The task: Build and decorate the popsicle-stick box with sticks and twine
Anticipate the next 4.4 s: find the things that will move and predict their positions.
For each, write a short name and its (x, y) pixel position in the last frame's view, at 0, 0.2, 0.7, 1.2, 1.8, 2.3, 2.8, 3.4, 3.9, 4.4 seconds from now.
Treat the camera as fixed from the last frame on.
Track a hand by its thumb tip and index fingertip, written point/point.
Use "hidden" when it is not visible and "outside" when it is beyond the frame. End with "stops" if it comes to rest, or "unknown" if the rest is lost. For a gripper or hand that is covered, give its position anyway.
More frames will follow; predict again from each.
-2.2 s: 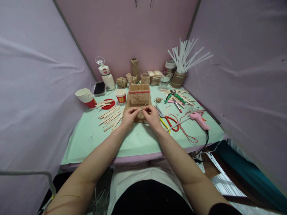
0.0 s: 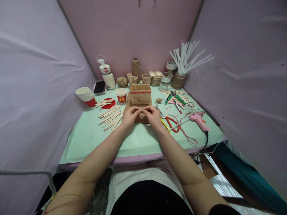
left hand: (143, 109)/(141, 111) (144, 112)/(143, 114) (145, 113)/(144, 115) (143, 110)/(143, 113) (144, 112)/(144, 113) (147, 112)/(146, 115) (145, 113)/(146, 113) stops
right hand: (143, 109)/(143, 110) (145, 108)/(145, 110) (148, 105)/(147, 108) (145, 107)/(144, 109) (144, 109)/(144, 110) (147, 106)/(146, 108) (146, 107)/(144, 108) (147, 106)/(145, 107) (145, 107)/(144, 108) (145, 108)/(144, 109)

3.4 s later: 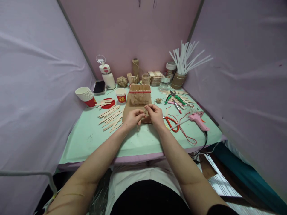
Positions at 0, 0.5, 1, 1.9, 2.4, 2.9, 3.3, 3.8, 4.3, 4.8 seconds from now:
jute twine strand: (146, 112) (144, 112) (144, 112) (144, 110) (142, 108) (143, 108) (143, 108) (139, 113) (139, 113) (141, 110)
left hand: (146, 114)/(145, 114) (145, 112)/(144, 114) (145, 112)/(144, 112) (142, 111)/(143, 111) (141, 110)/(141, 111) (141, 111)/(142, 111) (142, 111)/(143, 111) (141, 111)/(139, 114) (142, 111)/(139, 114) (141, 108)/(140, 113)
right hand: (146, 106)/(145, 107) (145, 107)/(143, 108) (145, 108)/(144, 109) (144, 109)/(145, 111) (144, 109)/(144, 110) (144, 109)/(143, 109) (143, 109)/(143, 109) (142, 112)/(140, 113) (140, 113)/(139, 112) (141, 110)/(142, 109)

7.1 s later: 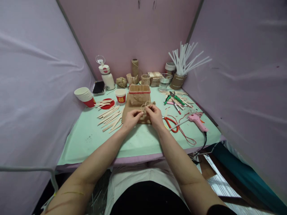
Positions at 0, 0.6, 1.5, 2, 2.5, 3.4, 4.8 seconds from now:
right hand: (146, 107)/(147, 109) (146, 108)/(145, 101) (152, 107)/(150, 108) (157, 108)/(154, 109) (145, 111)/(141, 103) (145, 108)/(145, 112) (144, 109)/(143, 111)

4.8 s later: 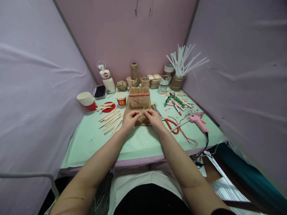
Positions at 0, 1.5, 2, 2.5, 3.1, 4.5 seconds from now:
right hand: (144, 111)/(143, 113) (143, 111)/(144, 112) (143, 111)/(145, 113) (149, 108)/(149, 110) (144, 110)/(144, 112) (148, 109)/(144, 107)

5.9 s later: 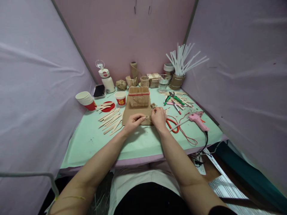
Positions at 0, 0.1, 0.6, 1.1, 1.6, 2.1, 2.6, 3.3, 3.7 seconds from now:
jute twine strand: (148, 116) (148, 116) (143, 112) (142, 113) (143, 113) (143, 113) (141, 109) stops
left hand: (146, 117)/(146, 119) (146, 118)/(147, 119) (140, 112)/(141, 114) (140, 113)/(141, 113) (143, 112)/(144, 114) (143, 113)/(145, 117) (142, 112)/(142, 112) (138, 109)/(140, 111) (139, 109)/(141, 111)
right hand: (154, 111)/(152, 111) (154, 111)/(152, 111) (149, 112)/(146, 105) (142, 112)/(141, 112) (144, 109)/(145, 111) (144, 109)/(144, 110) (142, 106)/(142, 108) (140, 106)/(140, 108) (140, 107)/(141, 109)

